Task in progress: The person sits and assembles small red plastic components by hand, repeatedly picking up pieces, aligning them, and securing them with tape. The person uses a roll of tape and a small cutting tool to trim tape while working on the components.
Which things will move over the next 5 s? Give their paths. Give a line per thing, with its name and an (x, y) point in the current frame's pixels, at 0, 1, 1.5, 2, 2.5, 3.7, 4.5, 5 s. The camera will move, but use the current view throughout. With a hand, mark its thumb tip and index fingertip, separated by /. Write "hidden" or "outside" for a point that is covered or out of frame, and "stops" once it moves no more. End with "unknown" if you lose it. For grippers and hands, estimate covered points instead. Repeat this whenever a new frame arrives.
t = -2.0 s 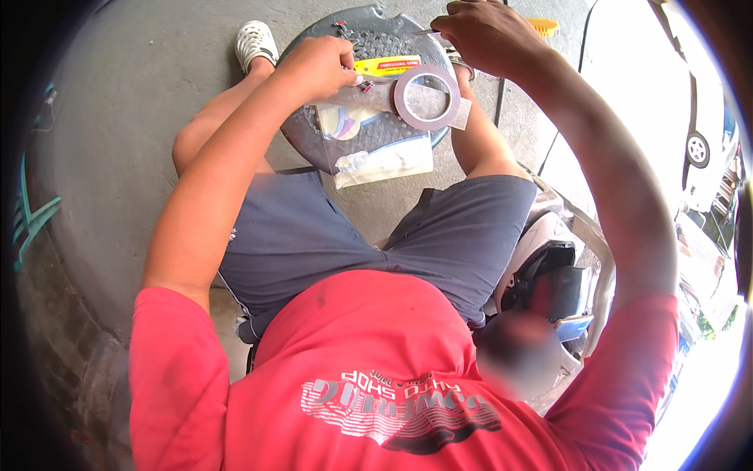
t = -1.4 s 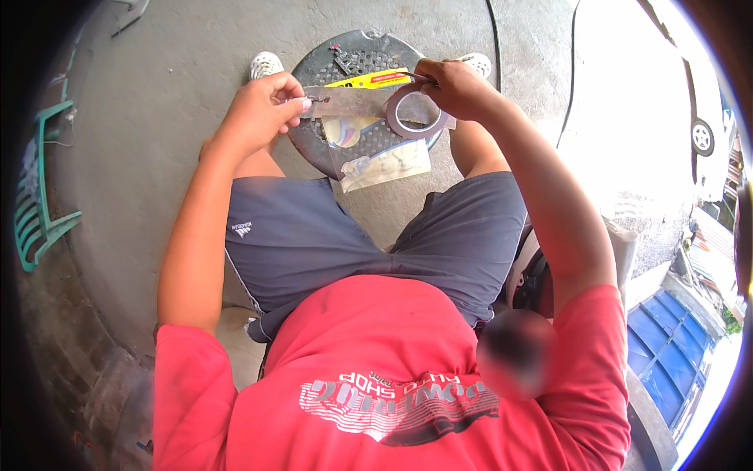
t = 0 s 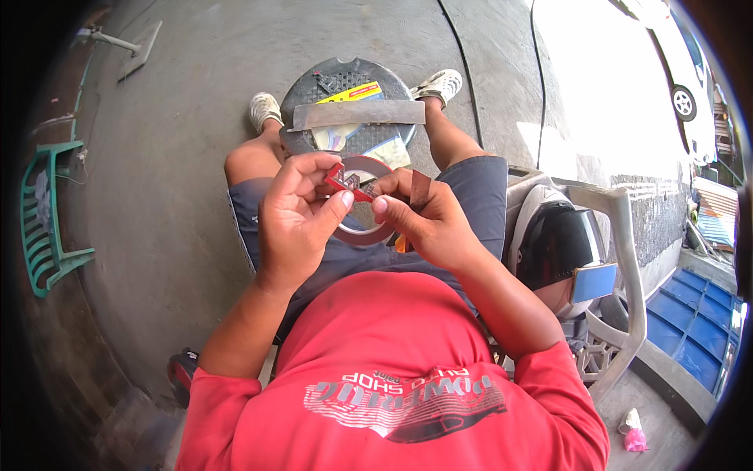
roll of red double-sided tape: (362, 203) (398, 214) (392, 225) (405, 252) (403, 249) (412, 256) (407, 253) (408, 250)
small red-backed plastic letter emblem: (346, 184) (353, 208) (354, 216) (355, 219) (353, 219) (361, 214) (365, 215) (366, 216)
utility knife with orange handle: (415, 203) (466, 216) (440, 226) (416, 233) (412, 239) (435, 247) (442, 239) (433, 242)
left hand: (344, 196)/(333, 158) (370, 229)/(367, 211) (368, 237)/(367, 221) (367, 239)/(369, 222) (362, 248)/(374, 205) (357, 250)/(372, 181) (371, 240)/(373, 182) (374, 240)/(374, 184)
right hand: (377, 199)/(373, 199) (434, 217)/(418, 206) (404, 233)/(399, 217) (396, 243)/(390, 223) (393, 247)/(391, 227) (409, 255)/(405, 233) (407, 243)/(403, 222) (399, 241)/(400, 223)

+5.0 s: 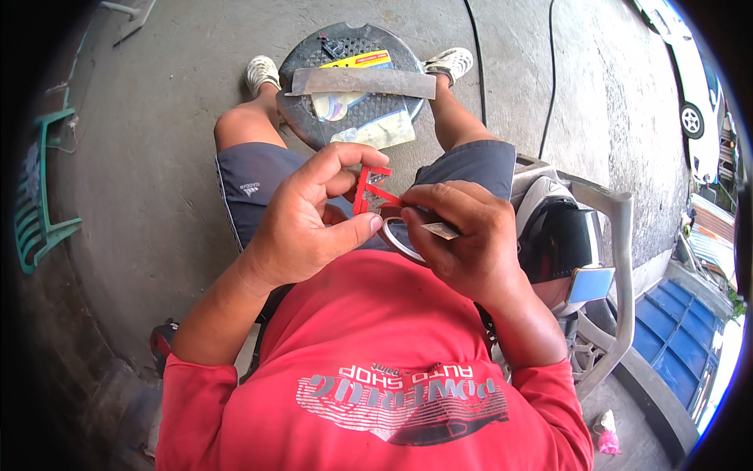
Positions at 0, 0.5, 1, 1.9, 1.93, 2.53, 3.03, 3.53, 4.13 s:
roll of red double-sided tape: (412, 235) (409, 234) (411, 234) (409, 239) (409, 239) (406, 232) (402, 222) (398, 90) (378, 50)
small red-backed plastic letter emblem: (369, 194) (370, 197) (369, 205) (368, 207) (368, 207) (365, 208) (363, 202) (350, 86) (354, 80)
utility knife with orange handle: (441, 230) (436, 230) (434, 229) (433, 235) (433, 235) (433, 235) (430, 233) (428, 91) (390, 76)
left hand: (376, 222)/(381, 159) (365, 203)/(382, 160) (363, 191)/(384, 167) (368, 189)/(382, 170) (368, 189)/(381, 171) (377, 201)/(380, 174) (377, 198)/(382, 170) (362, 89)/(357, 82) (356, 101)/(359, 89)
right hand: (404, 225)/(407, 205) (411, 233)/(409, 210) (416, 237)/(414, 212) (411, 236)/(412, 214) (411, 236)/(412, 214) (412, 235)/(409, 209) (406, 230)/(405, 205) (406, 90)/(407, 82) (394, 75)/(398, 63)

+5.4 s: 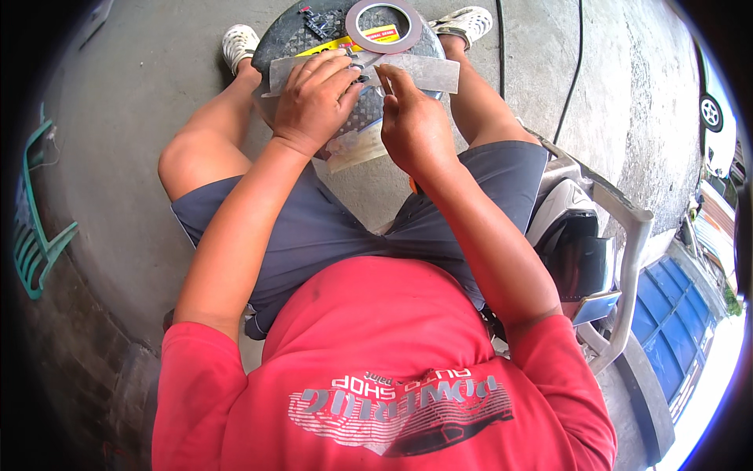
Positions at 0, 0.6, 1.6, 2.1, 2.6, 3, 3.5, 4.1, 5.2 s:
roll of red double-sided tape: (384, 24) (384, 24) (380, 24) (396, 85) (403, 205) (396, 239) (403, 272) (389, 282) (392, 285)
small red-backed plastic letter emblem: (359, 73) (360, 72) (328, 59) (301, 98) (333, 175) (356, 220) (354, 235) (352, 253) (353, 238)
utility knife with orange handle: (387, 87) (377, 83) (389, 45) (443, 56) (450, 178) (439, 209) (409, 240) (401, 258) (417, 250)
left hand: (356, 86)/(356, 71) (353, 84)/(355, 70) (316, 63)/(315, 54) (297, 71)/(312, 55) (340, 159)/(363, 154) (388, 231)/(393, 216) (385, 251)/(388, 232) (347, 281)/(392, 214) (356, 273)/(384, 186)
right hand: (390, 102)/(386, 72) (383, 100)/(374, 68) (390, 61)/(393, 41) (423, 72)/(419, 66) (430, 191)/(424, 183) (416, 220)/(414, 209) (404, 251)/(409, 238) (398, 273)/(398, 255) (397, 268)/(405, 250)

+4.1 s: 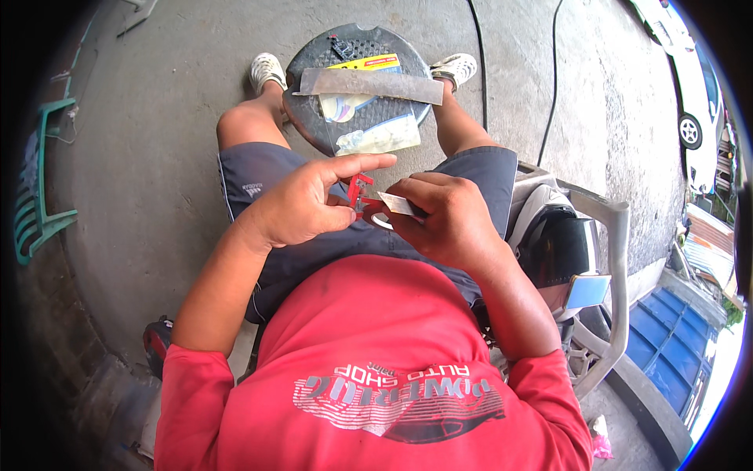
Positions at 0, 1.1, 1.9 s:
small red-backed plastic letter emblem: (358, 195) (361, 177) (367, 194)
utility knife with orange handle: (399, 205) (412, 194) (412, 188)
left hand: (351, 220)/(392, 167) (360, 208)/(388, 139) (361, 205)/(391, 156)
right hand: (395, 221)/(396, 201) (395, 211)/(402, 195) (400, 208)/(403, 185)

